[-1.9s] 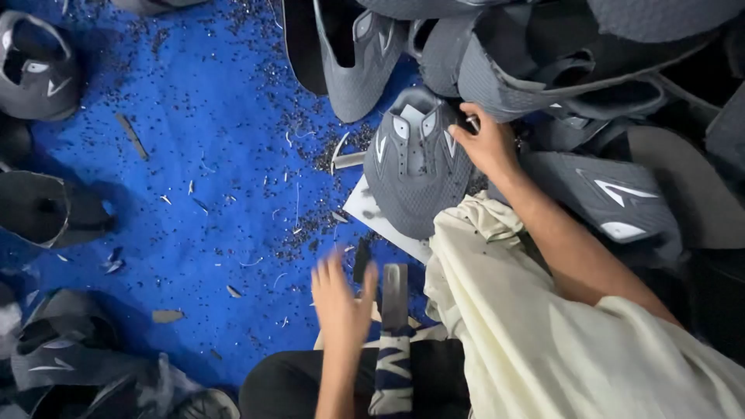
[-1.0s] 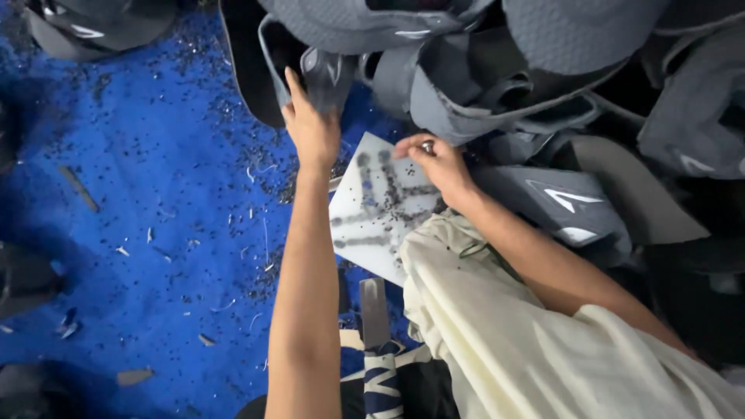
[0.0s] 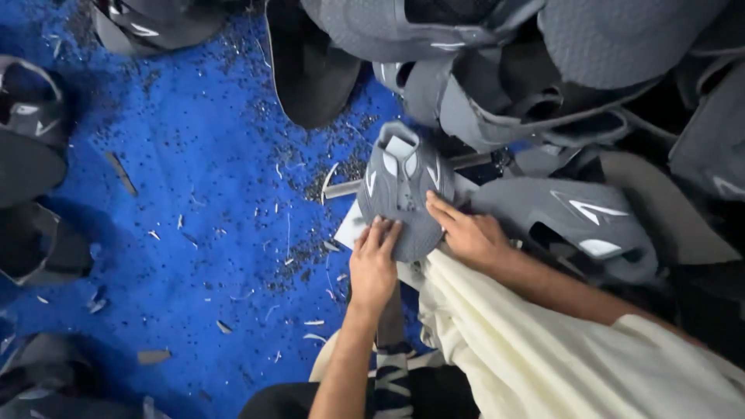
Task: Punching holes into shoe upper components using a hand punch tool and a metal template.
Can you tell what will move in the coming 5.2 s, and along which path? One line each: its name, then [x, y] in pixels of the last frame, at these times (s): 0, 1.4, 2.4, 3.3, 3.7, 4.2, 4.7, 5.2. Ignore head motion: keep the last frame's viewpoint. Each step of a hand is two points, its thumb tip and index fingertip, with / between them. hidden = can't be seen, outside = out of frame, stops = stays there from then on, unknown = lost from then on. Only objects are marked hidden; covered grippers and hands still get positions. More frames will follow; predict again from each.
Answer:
small steel hole punch: hidden hidden [411, 148] [414, 134] [401, 145] [383, 170] [386, 178] [389, 175]
flat metal striking bar with cloth-wrapped handle: [392, 343] [403, 243] [259, 317] [382, 247] [326, 346] [320, 287] [370, 252] [370, 247]
left hand: [382, 241]/[394, 216] [413, 283]/[388, 277] [386, 304]/[350, 302] [407, 275]/[382, 268] [400, 254]/[365, 249] [379, 314]/[347, 312] [396, 283]/[373, 281] [395, 281]/[372, 276]
right hand: [450, 228]/[429, 205] [414, 196]/[392, 188] [404, 148]/[402, 153] [410, 132]/[407, 135] [397, 143]/[390, 140] [376, 173]/[372, 175] [382, 181]/[376, 179] [383, 175]/[382, 176]

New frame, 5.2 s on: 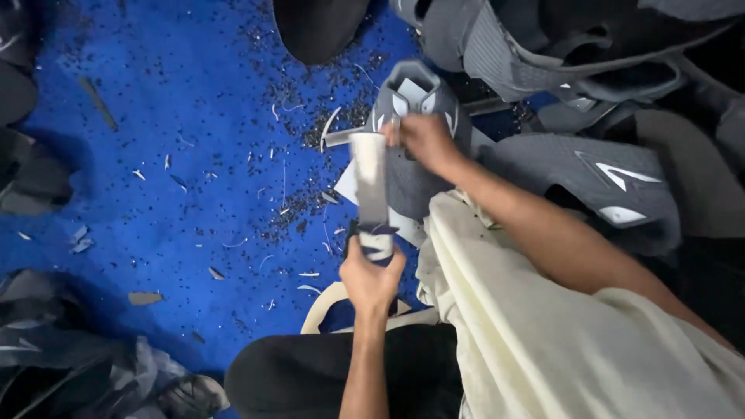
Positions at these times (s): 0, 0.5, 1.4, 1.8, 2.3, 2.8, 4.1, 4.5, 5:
small steel hole punch: [396, 130] [394, 122] [394, 77] [441, 76] [446, 66] [449, 99] hidden hidden [489, 98]
flat metal striking bar with cloth-wrapped handle: [372, 207] [379, 191] hidden [370, 286] [405, 288] stops
gray shoe upper with white logos: [419, 145] [419, 145] [419, 145] [419, 145] [311, 26] hidden hidden hidden hidden
gray shoe upper with black lining: [318, 27] [318, 27] [318, 27] [318, 27] outside outside [288, 69] stops
gray shoe upper with white logos: hidden hidden hidden hidden hidden hidden [384, 106] [381, 96] [392, 86]
left hand: [397, 244]/[373, 238] [401, 229]/[377, 220] [371, 323]/[304, 307] [388, 314]/[363, 308] [268, 58]/[260, 66] [289, 50]/[274, 42] [373, 176]/[339, 131] [374, 169]/[332, 104] [358, 176]/[352, 109]
right hand: [389, 130]/[387, 131] [390, 125]/[386, 117] [389, 79]/[385, 83] [438, 72]/[428, 78] [429, 68]/[417, 53] [431, 105]/[423, 100] [510, 105]/[505, 90] [503, 104]/[504, 97] [478, 106]/[489, 86]

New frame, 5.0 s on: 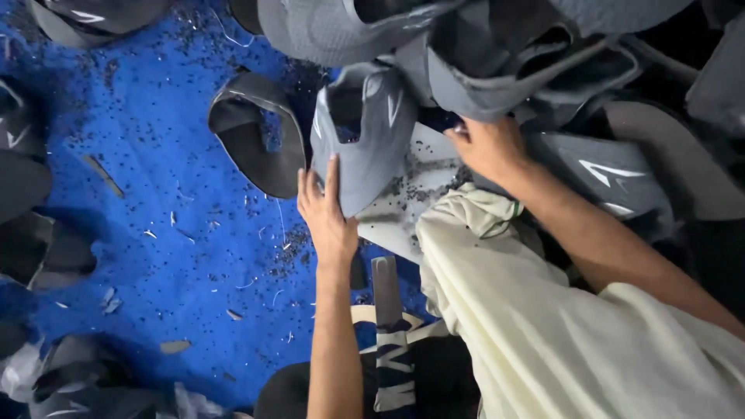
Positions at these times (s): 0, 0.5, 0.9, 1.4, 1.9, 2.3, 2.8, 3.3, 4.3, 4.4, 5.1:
small steel hole punch: [460, 129] hidden hidden hidden hidden [435, 157] [408, 155] [410, 194] [413, 136] [410, 131] [401, 127]
flat metal striking bar with cloth-wrapped handle: [390, 326] [390, 326] [390, 326] [390, 326] [390, 326] [390, 326] [377, 345] [383, 288] [365, 249] [352, 259] [308, 274]
gray shoe upper with white logos: [362, 137] [370, 134] [396, 163] [399, 171] [396, 177] [390, 184] stops
left hand: [348, 221]/[331, 162] [363, 208]/[368, 157] [388, 230]/[410, 193] [384, 228]/[410, 199] [394, 244]/[411, 211] [408, 288]/[389, 257] [416, 373]/[380, 339] [416, 289]/[391, 278] [411, 284]/[389, 279] [406, 291]/[383, 287] [390, 296]/[360, 294]
right hand: [451, 138]/[458, 118] [426, 141]/[383, 102] [458, 168]/[430, 153] [462, 166]/[435, 150] [460, 205]/[435, 173] [426, 163]/[418, 157] [403, 160]/[400, 159] [409, 191]/[394, 180] [404, 145]/[403, 155] [404, 134]/[401, 143] [394, 125]/[393, 130]

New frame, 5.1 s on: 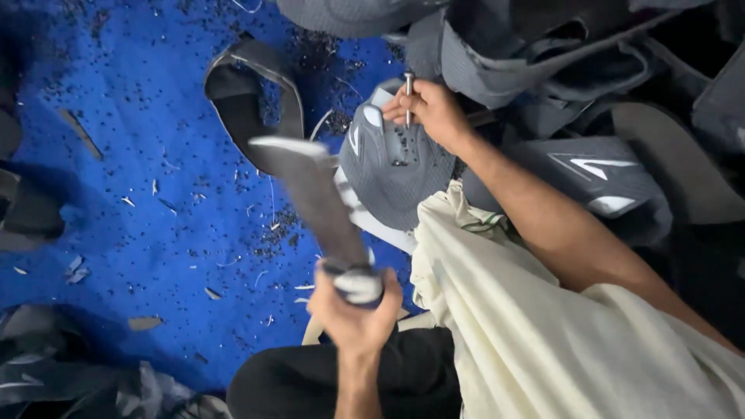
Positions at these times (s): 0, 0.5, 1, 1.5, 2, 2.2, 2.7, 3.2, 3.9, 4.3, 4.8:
small steel hole punch: [409, 99] [421, 82] [414, 88] [425, 87] [377, 135] [376, 130] [379, 111] [380, 124] [385, 93] [382, 84] [374, 96]
flat metal striking bar with cloth-wrapped handle: [332, 233] [369, 217] [342, 242] [375, 213] [327, 271] [293, 412] [319, 237] [352, 214] [255, 258] [365, 215] [307, 338]
left hand: [389, 270]/[358, 266] [400, 252]/[376, 242] [396, 282]/[360, 277] [402, 251]/[377, 237] [383, 299]/[354, 306] [377, 354]/[353, 355] [377, 271]/[348, 272] [387, 250]/[363, 246] [371, 280]/[332, 279] [392, 251]/[369, 241] [370, 247]/[339, 240]
right hand: [402, 96]/[399, 101] [417, 83]/[414, 94] [406, 84]/[405, 94] [417, 86]/[412, 100] [370, 144]/[366, 147] [374, 137]/[368, 140] [375, 107]/[369, 112] [371, 121]/[368, 124] [376, 89]/[373, 96] [369, 92]/[363, 95] [369, 97]/[369, 96]

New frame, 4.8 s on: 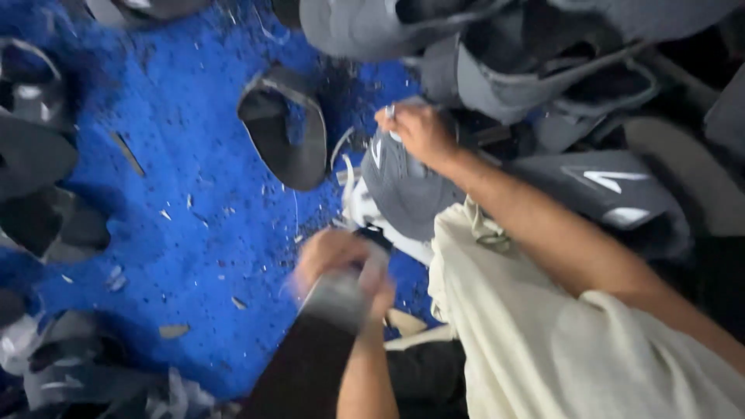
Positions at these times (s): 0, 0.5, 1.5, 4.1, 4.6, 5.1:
small steel hole punch: [390, 115] [480, 121] [455, 117] hidden hidden [514, 115]
flat metal striking bar with cloth-wrapped handle: [320, 338] [409, 322] stops
gray shoe upper with white logos: [413, 169] [413, 169] [256, 91] hidden hidden hidden
gray shoe upper with white logos and black lining: hidden hidden hidden hidden [461, 112] [455, 144]
left hand: [383, 257]/[354, 250] [383, 319]/[355, 301] [255, 111]/[207, 106] [376, 271]/[372, 256] [400, 275]/[387, 253] [428, 50]/outside
right hand: [385, 116]/[386, 115] [472, 127]/[462, 118] [435, 121]/[431, 107] unknown

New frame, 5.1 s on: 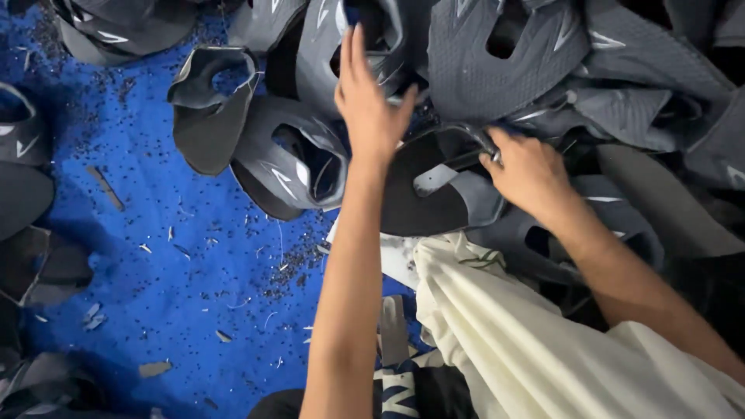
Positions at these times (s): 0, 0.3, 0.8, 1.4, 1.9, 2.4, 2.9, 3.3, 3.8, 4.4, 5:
small steel hole punch: [496, 155] [454, 134] [377, 227] [382, 84] [321, 226] hidden hidden hidden [414, 156] [403, 180] [418, 161]
flat metal striking bar with cloth-wrapped handle: [396, 361] [396, 361] [396, 361] [396, 361] [396, 361] [396, 361] [396, 361] [396, 361] [396, 361] [357, 315] [362, 278]
gray shoe upper with white logos: [347, 52] [343, 75] [299, 180] stops
gray shoe upper with white logos and black lining: [440, 180] [403, 160] [322, 279] [321, 287] [363, 355] [386, 181] [405, 189] [402, 186] [398, 191] stops
gray shoe upper with black lining: hidden hidden [318, 70] [324, 76] [297, 109] stops
left hand: [413, 96]/[358, 39] [341, 139]/[338, 113] [280, 320]/[243, 321] [316, 318]/[312, 301] [343, 394]/[316, 349] [355, 209]/[354, 173] [374, 227]/[388, 191] [399, 251]/[412, 221] [412, 312]/[394, 279] [398, 374]/[344, 322] [404, 311]/[380, 309]
right hand: [482, 157]/[491, 128] [449, 134]/[456, 124] [379, 234]/[376, 215] [365, 87]/[377, 89] [315, 237]/[308, 223] [419, 182]/[404, 143] [452, 167]/[416, 143] [461, 226]/[429, 200] [408, 167]/[405, 167] [403, 183]/[395, 182] [410, 163]/[408, 172]

